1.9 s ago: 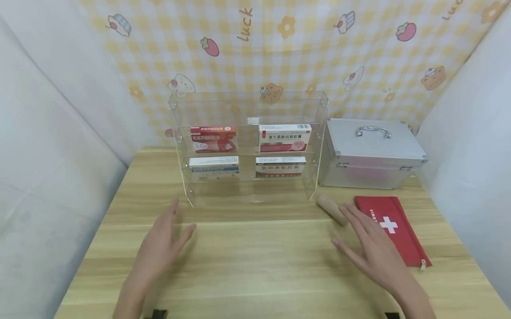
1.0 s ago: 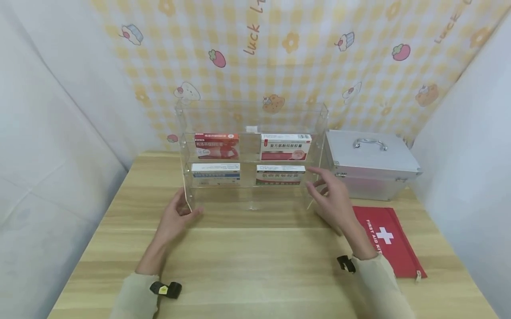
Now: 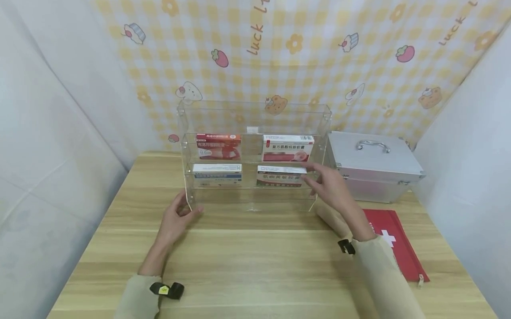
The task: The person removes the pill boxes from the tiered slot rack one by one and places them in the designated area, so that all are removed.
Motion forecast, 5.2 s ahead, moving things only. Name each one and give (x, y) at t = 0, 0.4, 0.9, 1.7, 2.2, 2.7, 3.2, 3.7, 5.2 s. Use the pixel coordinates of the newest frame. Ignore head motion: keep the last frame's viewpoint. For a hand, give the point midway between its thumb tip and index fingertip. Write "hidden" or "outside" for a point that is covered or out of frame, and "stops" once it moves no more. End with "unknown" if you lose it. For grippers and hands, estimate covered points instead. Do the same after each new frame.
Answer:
white, green and pink pill box: (281, 176) (281, 177) (281, 175) (293, 160) (297, 206) (292, 226) stops
right hand: (299, 171) (299, 173) (301, 171) (320, 160) (320, 196) (311, 215) (308, 217) (306, 216) (307, 209)

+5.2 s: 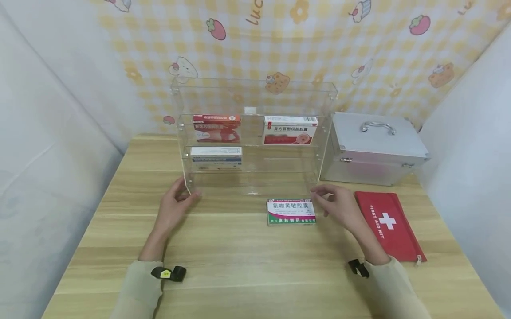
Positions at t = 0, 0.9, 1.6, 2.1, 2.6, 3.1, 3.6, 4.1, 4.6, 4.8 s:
white and blue pill box: (216, 157) (216, 157) (216, 157) (217, 158) (217, 159) (217, 156) (215, 147) (217, 163) (226, 205) (228, 212)
right hand: (309, 195) (244, 157) (234, 155) (234, 156) (234, 156) (234, 151) (235, 142) (240, 159) (246, 195) (245, 201)

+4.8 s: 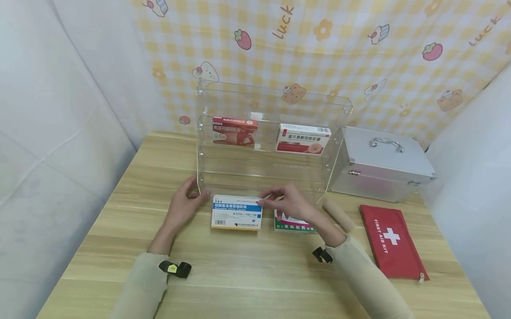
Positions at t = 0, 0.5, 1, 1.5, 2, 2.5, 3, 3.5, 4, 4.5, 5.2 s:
white and red pill box: (303, 139) (303, 139) (303, 139) (303, 139) (303, 139) (303, 139) (304, 140) (304, 141) (303, 141) (303, 139) (309, 128)
right hand: (256, 203) (254, 204) (253, 204) (252, 204) (281, 189) (325, 138) (324, 133) (324, 136) (324, 136) (325, 133) (333, 121)

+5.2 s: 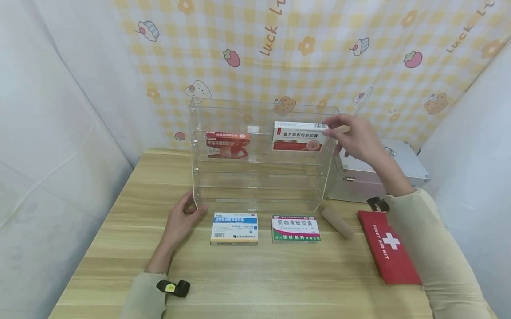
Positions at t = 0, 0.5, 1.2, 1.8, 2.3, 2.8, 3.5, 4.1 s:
white and red pill box: (299, 136) (310, 118) (311, 160) (305, 211) (303, 238) (303, 257) (301, 258) (300, 261)
right hand: (322, 128) (339, 113) (336, 148) (325, 196) (321, 225) (321, 244) (319, 248) (318, 227)

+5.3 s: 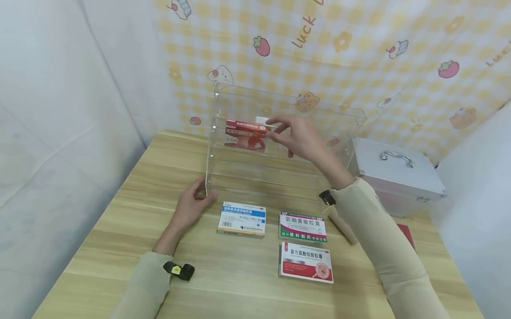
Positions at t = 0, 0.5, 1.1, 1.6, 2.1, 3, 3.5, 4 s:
red and orange pill box: (247, 136) (245, 137) (245, 137) (247, 136) (249, 125) (251, 160) (247, 216) (245, 247)
right hand: (264, 129) (261, 133) (261, 133) (263, 128) (267, 118) (278, 151) (270, 208) (263, 238)

